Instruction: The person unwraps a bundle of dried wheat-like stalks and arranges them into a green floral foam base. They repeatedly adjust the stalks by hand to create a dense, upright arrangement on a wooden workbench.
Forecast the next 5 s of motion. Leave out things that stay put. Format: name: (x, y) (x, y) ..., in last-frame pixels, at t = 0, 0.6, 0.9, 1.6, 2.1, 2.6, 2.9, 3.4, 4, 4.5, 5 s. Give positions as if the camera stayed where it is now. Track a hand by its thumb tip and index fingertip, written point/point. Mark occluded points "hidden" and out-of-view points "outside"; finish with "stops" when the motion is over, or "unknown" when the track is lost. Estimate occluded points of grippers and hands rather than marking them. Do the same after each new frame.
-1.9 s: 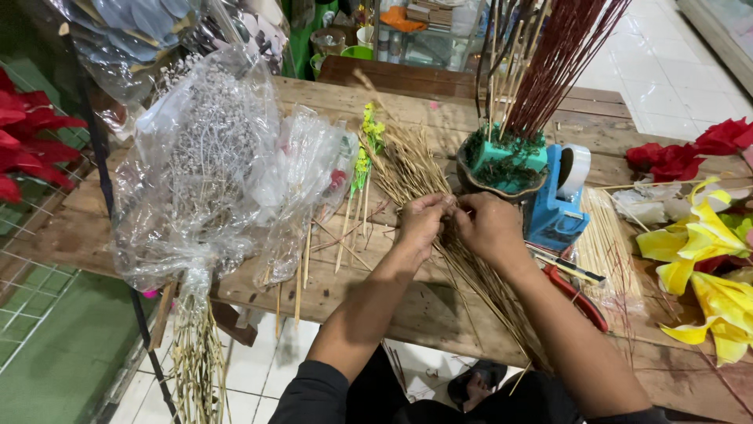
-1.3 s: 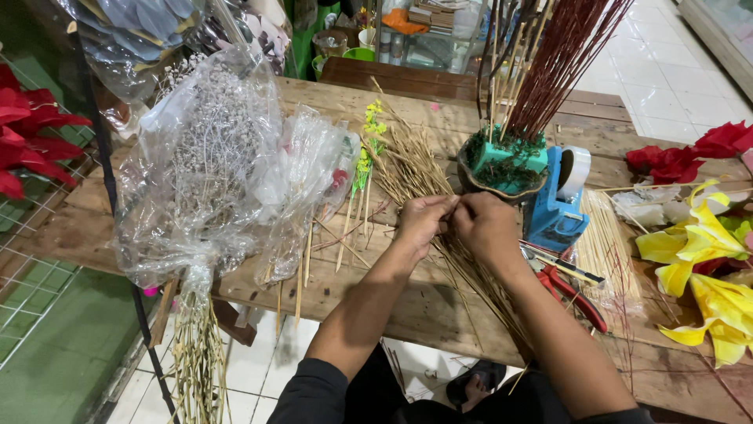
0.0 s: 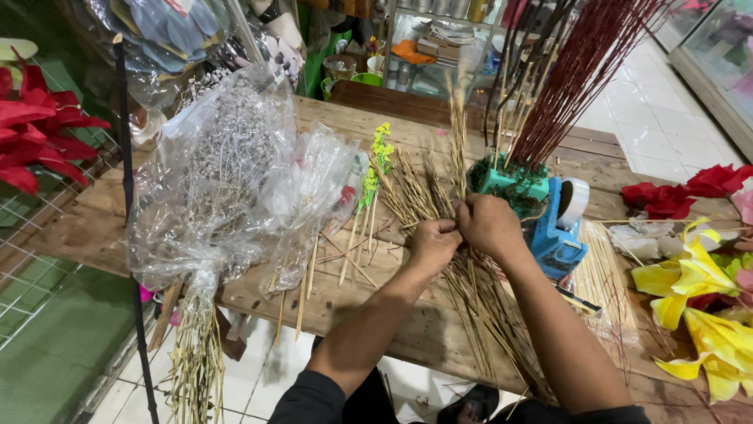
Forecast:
small bunch of dried wheat stalks: (461, 179) (464, 172) (473, 183) (433, 197) (425, 189) (428, 188) (429, 192) (434, 190) (422, 193) (449, 207) (455, 207)
black and yellow utility knife: (576, 300) (576, 300) (576, 300) (576, 300) (542, 278) (547, 280) (555, 287) (568, 295) stops
left hand: (465, 235)/(468, 231) (476, 237)/(478, 233) (490, 242)/(489, 239) (459, 216)/(462, 213) (451, 209)/(453, 211) (454, 210)/(456, 211) (448, 208)/(450, 205) (453, 208)/(454, 209) (446, 209)/(448, 206) (459, 217)/(461, 219) (465, 220)/(467, 219)
right hand: (461, 205)/(464, 212) (451, 194)/(452, 206) (464, 160)/(462, 172) (593, 241)/(583, 223) (561, 288)/(558, 284) (564, 294)/(560, 283) (571, 302)/(571, 291) (580, 228)/(580, 239) (565, 247)/(569, 252) (511, 247)/(500, 227) (507, 254)/(504, 229)

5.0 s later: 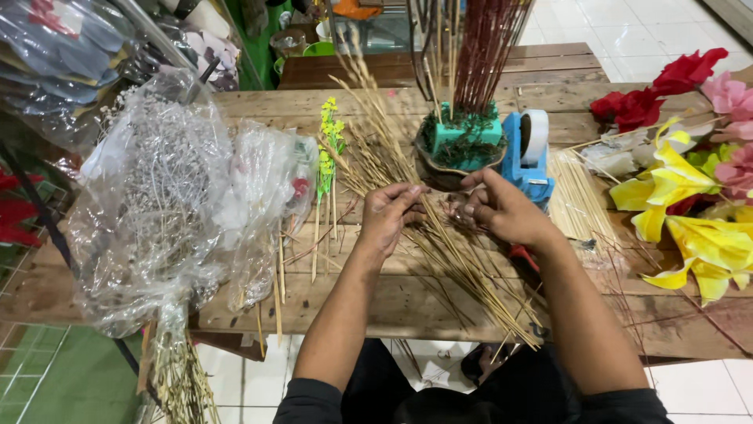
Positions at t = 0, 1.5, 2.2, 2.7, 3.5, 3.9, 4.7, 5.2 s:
small bunch of dried wheat stalks: (406, 177) (554, 158) (547, 162) (567, 162) (558, 162) (564, 164) stops
left hand: (418, 188)/(422, 186) (550, 175)/(551, 177) (547, 179)/(545, 178) (564, 185)/(561, 181) (553, 183)/(553, 179) (560, 184)/(554, 190) (572, 182)/(564, 187) (553, 204)/(549, 199)
right hand: (471, 212)/(463, 186) (552, 194)/(560, 171) (550, 192)/(563, 167) (552, 193)/(545, 192) (540, 191)/(542, 200) (547, 203)/(551, 212) (547, 204)/(551, 209) (552, 187)/(550, 188)

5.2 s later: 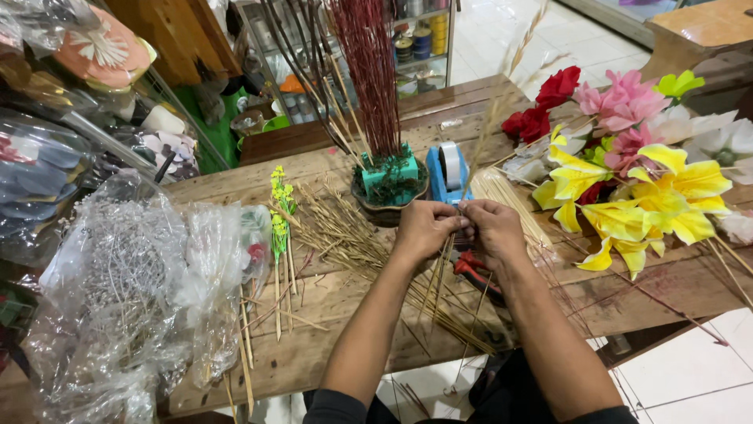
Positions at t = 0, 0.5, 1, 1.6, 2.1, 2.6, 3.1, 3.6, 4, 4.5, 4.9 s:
small bunch of dried wheat stalks: (468, 183) (455, 194) (452, 198) (451, 200) (444, 207) stops
black and yellow utility knife: (482, 247) (482, 247) (482, 247) (482, 247) (482, 247) (482, 247) (477, 246) (489, 233) (554, 252) hidden hidden
left hand: (465, 221)/(462, 217) (449, 225)/(453, 228) (447, 229)/(454, 233) (443, 227)/(449, 233) (437, 226)/(446, 232) (435, 229)/(444, 236) stops
right hand: (462, 207)/(462, 208) (444, 218)/(444, 217) (447, 221)/(446, 221) (446, 220)/(446, 220) (518, 208)/(514, 192) (571, 243)/(563, 222) (505, 236)/(500, 230) (507, 244)/(507, 236) (561, 260)/(576, 262) (517, 245)/(515, 244) (503, 234)/(510, 231)

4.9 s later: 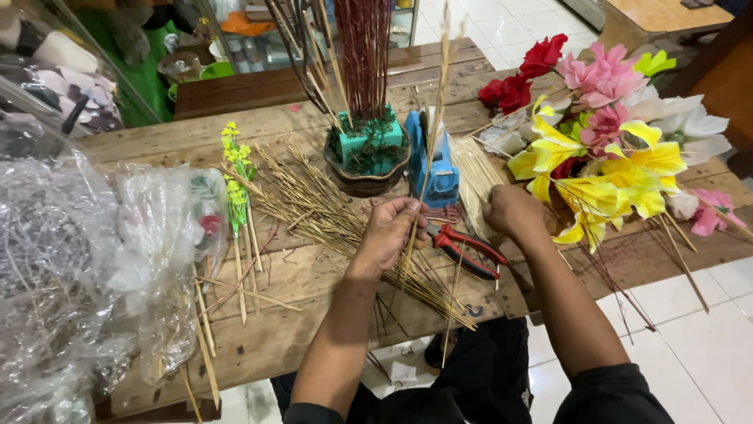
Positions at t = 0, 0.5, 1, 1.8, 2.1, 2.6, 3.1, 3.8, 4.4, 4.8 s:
small bunch of dried wheat stalks: (426, 177) (426, 175) (429, 184) (427, 177) (432, 170) (474, 167) (433, 181) (365, 201) (357, 190) (308, 195)
black and yellow utility knife: hidden hidden (541, 232) (539, 224) (542, 232) (590, 252) (601, 243) (443, 203) (439, 193) (435, 219)
bamboo skewer: hidden hidden (517, 208) (484, 238) stops
left hand: (416, 203)/(425, 207) (418, 204)/(427, 208) (424, 207)/(429, 204) (422, 188)/(435, 189) (429, 188)/(435, 187) (480, 191)/(483, 189) (488, 200)/(490, 194) (415, 192)/(414, 191) (410, 184)/(413, 186) (381, 179)/(390, 180)
right hand: (484, 208)/(489, 204) (535, 225)/(533, 226) (516, 257)/(511, 254) (537, 236)/(545, 237) (545, 242)/(547, 251) (590, 251)/(592, 229) (589, 249)/(579, 238) (450, 187)/(431, 178) (441, 184)/(436, 189) (443, 181)/(443, 182)

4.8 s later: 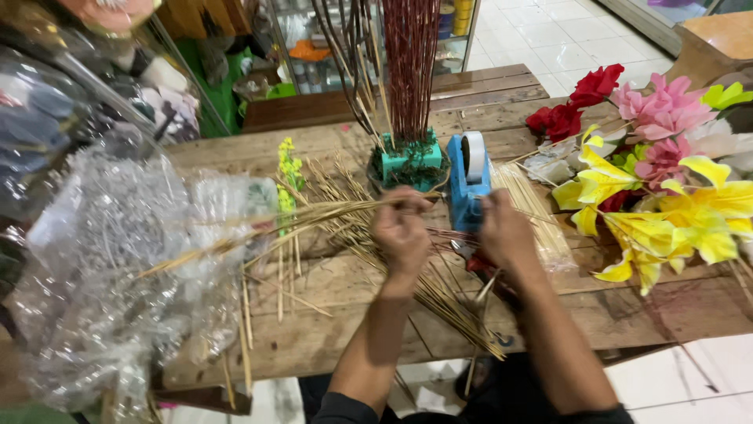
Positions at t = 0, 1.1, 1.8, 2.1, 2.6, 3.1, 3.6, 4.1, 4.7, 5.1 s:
small bunch of dried wheat stalks: (347, 208) (457, 133) (487, 141) (480, 133) (466, 137) (461, 132) (468, 131) (478, 126) (498, 133) (496, 133)
black and yellow utility knife: (466, 241) (456, 307) stops
bamboo skewer: (486, 286) (481, 253) (494, 269) (476, 256) (456, 271) (451, 265) (448, 262) (447, 269) (440, 278) (440, 286)
left hand: (415, 198)/(423, 199) (469, 214)/(474, 211) (480, 216)/(482, 213) (478, 210)/(478, 205) (463, 206)/(465, 206) (456, 208)/(458, 208) (460, 205)/(463, 207) (461, 213)/(465, 215) (459, 221)/(467, 231) (463, 222)/(467, 232)
right hand: (475, 203)/(477, 205) (480, 243)/(494, 245) (486, 258)/(488, 244) (464, 262)/(465, 247) (465, 261)/(463, 249) (481, 182)/(484, 187) (493, 223)/(491, 229) (464, 206)/(477, 220) (456, 213)/(460, 220) (458, 224)/(456, 226)

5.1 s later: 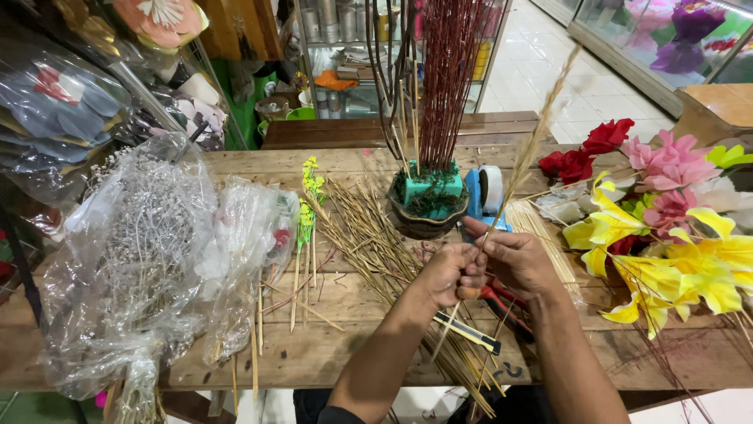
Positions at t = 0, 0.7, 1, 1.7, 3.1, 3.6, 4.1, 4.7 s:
small bunch of dried wheat stalks: (521, 165) (521, 167) (530, 169) (536, 176) (522, 177) (502, 166) (512, 165) (523, 175)
bamboo skewer: (459, 302) (465, 310) (466, 300) (466, 301) (463, 301) (453, 291) (456, 288) (465, 288)
left hand: (481, 246)/(484, 255) (487, 250)/(491, 259) (490, 250)/(497, 258) (488, 246)/(495, 256) (480, 251)/(492, 260) (465, 240)/(481, 246) (471, 245)/(480, 236) (481, 247)/(488, 239)
right hand: (478, 246)/(476, 247) (488, 236)/(480, 235) (487, 242)/(490, 241) (494, 244)/(493, 239) (482, 240)/(482, 243) (493, 211)/(496, 218) (502, 245)/(506, 253) (484, 239)/(481, 225)

